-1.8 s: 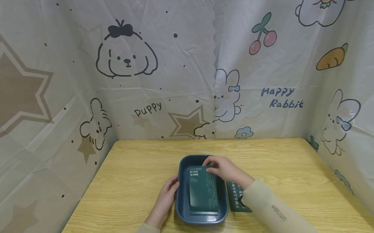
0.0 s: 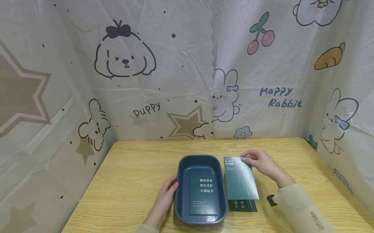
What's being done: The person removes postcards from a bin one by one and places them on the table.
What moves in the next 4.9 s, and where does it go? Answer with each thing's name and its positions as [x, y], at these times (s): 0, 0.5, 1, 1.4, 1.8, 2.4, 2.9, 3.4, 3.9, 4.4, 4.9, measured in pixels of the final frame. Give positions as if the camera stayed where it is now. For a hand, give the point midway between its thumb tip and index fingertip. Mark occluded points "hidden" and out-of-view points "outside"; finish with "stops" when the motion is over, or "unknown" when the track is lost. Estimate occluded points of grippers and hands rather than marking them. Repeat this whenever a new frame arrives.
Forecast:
green postcard with small title and faint calligraphy: [241, 178] [241, 186] [240, 189] [241, 190] [240, 190] [241, 191] [241, 191] [241, 192] [241, 192] [237, 190] [237, 190]
right hand: [235, 156] [234, 165] [234, 168] [234, 169] [234, 170] [235, 172] [235, 172] [236, 172] [234, 170] [223, 164] [206, 170]

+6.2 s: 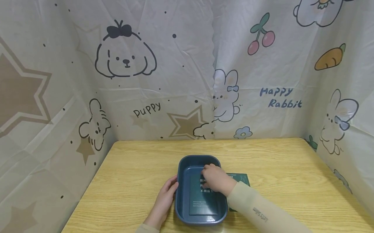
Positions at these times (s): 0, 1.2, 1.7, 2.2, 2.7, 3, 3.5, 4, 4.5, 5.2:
green postcard with three rows of four white characters: [204, 194] [204, 193] [203, 193] [202, 190] [209, 178] [221, 174] [235, 176] [242, 180] [242, 187] [242, 189]
right hand: [198, 179] [198, 177] [197, 172] [198, 168] [208, 156] [217, 152] [229, 154] [235, 159] [232, 167] [232, 169]

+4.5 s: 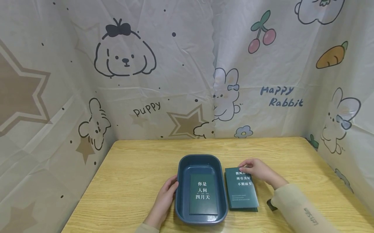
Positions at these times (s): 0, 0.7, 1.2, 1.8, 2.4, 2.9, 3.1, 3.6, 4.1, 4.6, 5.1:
right hand: [233, 166] [232, 169] [232, 170] [233, 171] [234, 171] [234, 172] [234, 172] [234, 172] [234, 170] [229, 162] [218, 160]

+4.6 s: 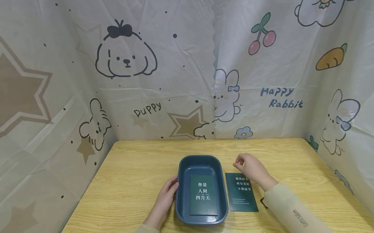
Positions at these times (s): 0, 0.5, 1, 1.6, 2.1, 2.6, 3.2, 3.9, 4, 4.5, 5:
green postcard with large text 你是人间四月天: [204, 194] [204, 194] [204, 194] [204, 194] [203, 195] [204, 194] [204, 193] [203, 193] [203, 193] [202, 190] [209, 184]
right hand: [229, 163] [218, 161] [202, 170] [197, 176] [197, 178] [199, 179] [198, 178] [198, 172] [198, 172] [198, 168] [205, 161]

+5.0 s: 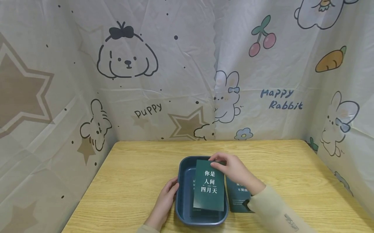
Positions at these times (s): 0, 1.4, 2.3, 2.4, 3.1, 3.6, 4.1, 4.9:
green postcard with large text 你是人间四月天: [209, 185] [243, 186] [242, 191] stops
right hand: [205, 161] [233, 165] [230, 170] stops

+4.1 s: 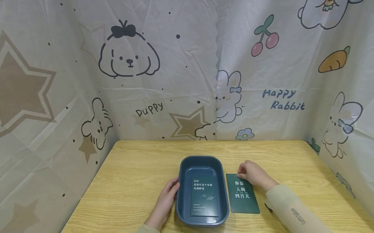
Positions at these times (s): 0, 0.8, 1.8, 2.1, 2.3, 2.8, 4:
right hand: [232, 173] [232, 172] [207, 166] [198, 171] [196, 173] [198, 177] [201, 181]

